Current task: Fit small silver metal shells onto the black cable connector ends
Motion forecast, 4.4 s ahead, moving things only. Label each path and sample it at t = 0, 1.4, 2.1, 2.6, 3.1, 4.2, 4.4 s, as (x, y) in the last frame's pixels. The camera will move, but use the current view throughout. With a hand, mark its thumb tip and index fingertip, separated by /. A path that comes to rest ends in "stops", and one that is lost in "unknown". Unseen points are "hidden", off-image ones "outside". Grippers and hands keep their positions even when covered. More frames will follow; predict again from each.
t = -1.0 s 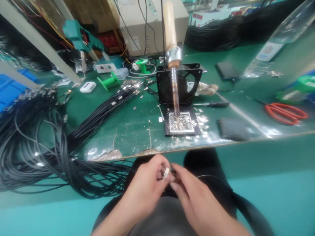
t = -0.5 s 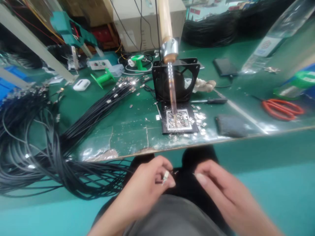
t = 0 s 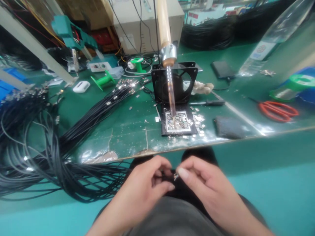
black cable with connector ends: (170, 177) (176, 152) (175, 149) (175, 151) (176, 158) (176, 162) (175, 158)
left hand: (173, 184)/(174, 177) (176, 152)/(174, 161) (175, 149)/(173, 158) (176, 153)/(174, 161) (171, 157)/(174, 163) (170, 160)/(176, 168) (169, 158)/(173, 164)
right hand: (178, 169)/(178, 181) (184, 145)/(186, 161) (184, 143)/(187, 160) (184, 145)/(185, 159) (184, 148)/(187, 165) (185, 151)/(189, 169) (183, 148)/(189, 166)

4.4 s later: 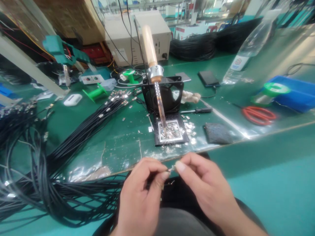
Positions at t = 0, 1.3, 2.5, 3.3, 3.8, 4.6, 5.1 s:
black cable with connector ends: (169, 170) (164, 143) stops
left hand: (163, 170)/(167, 176) (157, 145)/(162, 148) (158, 143)/(162, 145) stops
right hand: (176, 159)/(182, 177) (171, 136)/(174, 150) (172, 133)/(172, 146) stops

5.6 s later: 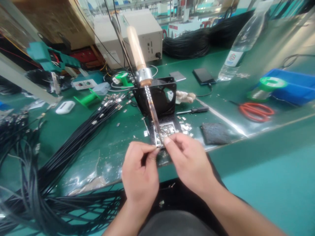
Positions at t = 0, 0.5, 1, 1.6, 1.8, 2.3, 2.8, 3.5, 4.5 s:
black cable with connector ends: (158, 147) (159, 147) (159, 147) (159, 148) (159, 148) (159, 148) (159, 147) (159, 147) (153, 180)
left hand: (154, 148)/(157, 152) (154, 148)/(158, 151) (154, 148)/(158, 152) (154, 148)/(158, 152) (154, 147)/(157, 152) (153, 148)/(157, 151) (154, 148)/(157, 152) (154, 148)/(158, 152) (153, 168)/(154, 173)
right hand: (166, 138)/(166, 151) (167, 138)/(165, 150) (167, 138)/(165, 149) (167, 138)/(165, 149) (167, 138)/(165, 149) (167, 138)/(166, 150) (167, 138)/(165, 149) (167, 138)/(165, 148) (193, 126)/(194, 133)

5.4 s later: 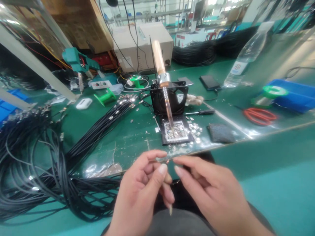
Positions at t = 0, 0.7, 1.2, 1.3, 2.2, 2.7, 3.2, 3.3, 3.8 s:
black cable with connector ends: (165, 172) (163, 171) (164, 171) (164, 172) (170, 177) (170, 175) (172, 176) (173, 176) (174, 170)
left hand: (167, 163)/(165, 155) (163, 162)/(163, 157) (163, 166)/(161, 165) (163, 167)/(161, 166) (169, 175)/(167, 179) (169, 172)/(172, 165) (167, 173)/(171, 168) (168, 172)/(172, 167) (169, 166)/(175, 164)
right hand: (182, 167)/(173, 164) (178, 167)/(170, 164) (176, 170)/(166, 163) (175, 172)/(165, 164) (171, 177)/(164, 175) (177, 171)/(171, 168) (185, 182)/(177, 170) (186, 182)/(179, 168) (184, 178)/(176, 164)

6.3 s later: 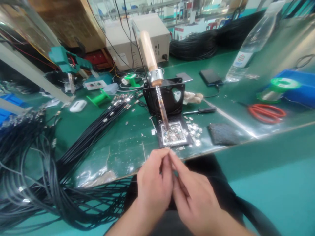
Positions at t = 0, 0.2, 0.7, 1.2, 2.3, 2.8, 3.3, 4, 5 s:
black cable with connector ends: hidden hidden hidden hidden hidden (173, 171) (173, 176) (156, 169) (164, 177)
dark gray pad: (224, 134) (224, 134) (224, 134) (224, 134) (224, 134) (221, 133) (223, 134) (171, 154) (171, 157)
left hand: (166, 156)/(172, 154) (166, 154)/(171, 152) (166, 152)/(171, 150) (166, 151)/(172, 149) (165, 152)/(169, 149) (169, 173)/(168, 164) (172, 174)/(169, 171) (162, 168)/(163, 169) (167, 177)/(170, 178)
right hand: (178, 178)/(171, 150) (177, 176)/(169, 149) (177, 172)/(171, 146) (178, 172)/(169, 147) (176, 174)/(168, 147) (233, 135)/(235, 132) (235, 132)/(238, 137) (182, 149)/(184, 158) (183, 156)/(183, 163)

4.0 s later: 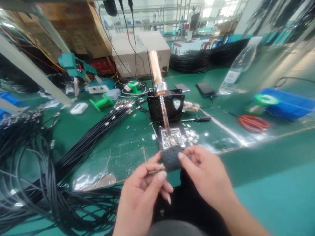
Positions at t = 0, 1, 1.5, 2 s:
black cable with connector ends: (158, 172) (166, 179) (165, 176) (164, 175)
left hand: (164, 170)/(164, 172) (169, 179)/(171, 180) (167, 177)/(168, 176) (167, 176)/(168, 175)

